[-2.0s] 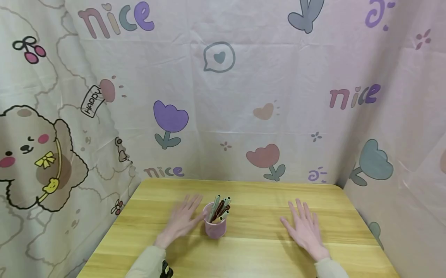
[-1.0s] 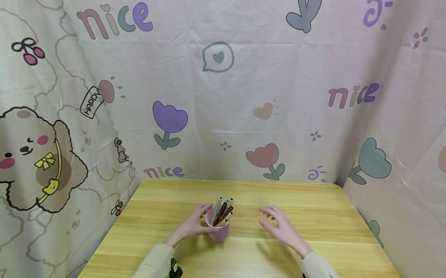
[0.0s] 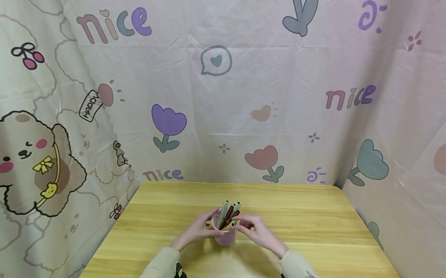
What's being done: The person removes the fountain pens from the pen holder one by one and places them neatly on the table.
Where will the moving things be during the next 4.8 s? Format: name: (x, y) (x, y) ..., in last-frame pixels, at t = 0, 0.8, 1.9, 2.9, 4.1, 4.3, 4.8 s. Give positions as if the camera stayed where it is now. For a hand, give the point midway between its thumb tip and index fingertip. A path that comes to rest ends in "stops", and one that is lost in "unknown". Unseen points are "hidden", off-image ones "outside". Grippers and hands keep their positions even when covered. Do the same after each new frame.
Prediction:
yellow fountain pen: (229, 226) (229, 226) (231, 223) (251, 215) (263, 235) (264, 236) (261, 238)
right hand: (230, 226) (226, 228) (236, 220) (261, 206) (258, 223) (258, 225) (255, 231)

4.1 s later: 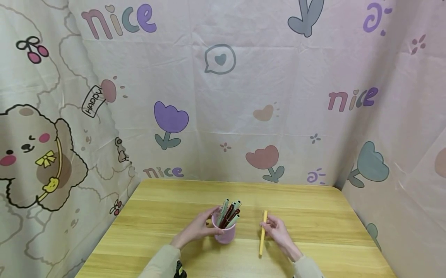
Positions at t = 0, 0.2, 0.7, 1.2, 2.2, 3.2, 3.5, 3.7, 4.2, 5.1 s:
yellow fountain pen: (263, 234) (264, 235) (261, 238) (260, 240) (260, 240) (259, 240) (259, 240) (259, 241) (259, 241) (260, 247)
right hand: (258, 222) (258, 224) (255, 230) (253, 230) (254, 229) (253, 229) (253, 229) (253, 229) (253, 228) (250, 226)

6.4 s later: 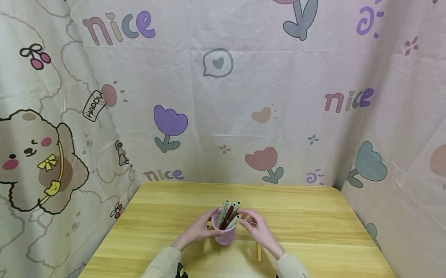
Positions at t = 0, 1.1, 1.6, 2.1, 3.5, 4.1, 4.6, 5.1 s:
pale green fountain pen: (233, 222) (232, 223) (233, 222) (234, 219) (253, 207) (262, 214) (265, 219) (268, 228)
right hand: (235, 219) (230, 222) (233, 220) (238, 215) (261, 200) (266, 199) (266, 205) (264, 213)

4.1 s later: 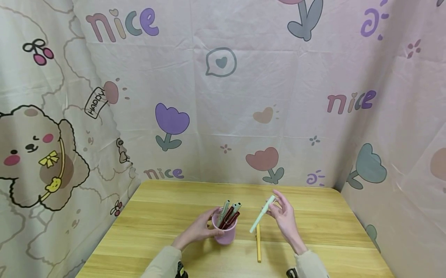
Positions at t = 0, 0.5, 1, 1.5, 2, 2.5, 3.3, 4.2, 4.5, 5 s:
pale green fountain pen: (263, 214) (265, 219) (268, 228) (271, 232) (273, 233) (271, 235) (269, 241) stops
right hand: (268, 200) (267, 205) (265, 213) (267, 217) (268, 220) (265, 226) (262, 227) (264, 230) stops

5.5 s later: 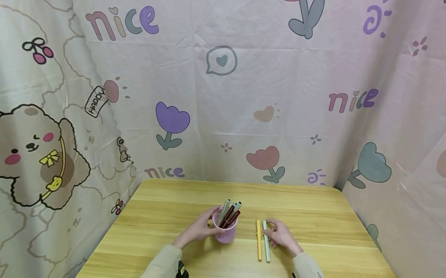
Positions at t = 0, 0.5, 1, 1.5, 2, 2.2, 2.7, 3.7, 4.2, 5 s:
right hand: (262, 230) (261, 230) (261, 230) (262, 230) (262, 226) (262, 226) (258, 222) (236, 206) (234, 208) (232, 213)

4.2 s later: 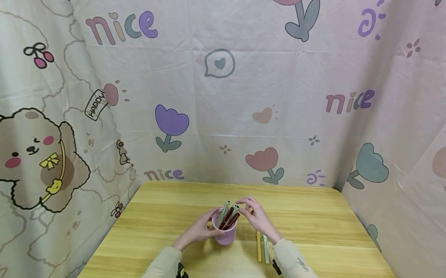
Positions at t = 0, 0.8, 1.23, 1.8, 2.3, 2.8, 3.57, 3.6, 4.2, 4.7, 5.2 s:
pale green fountain pen: (234, 212) (233, 216) (231, 219) (235, 213) (250, 205) (262, 203) (273, 214) (273, 215) (276, 231) (278, 237) (275, 241)
right hand: (233, 209) (231, 214) (229, 218) (236, 207) (255, 198) (267, 198) (272, 210) (272, 211) (272, 223) (273, 228) (270, 230)

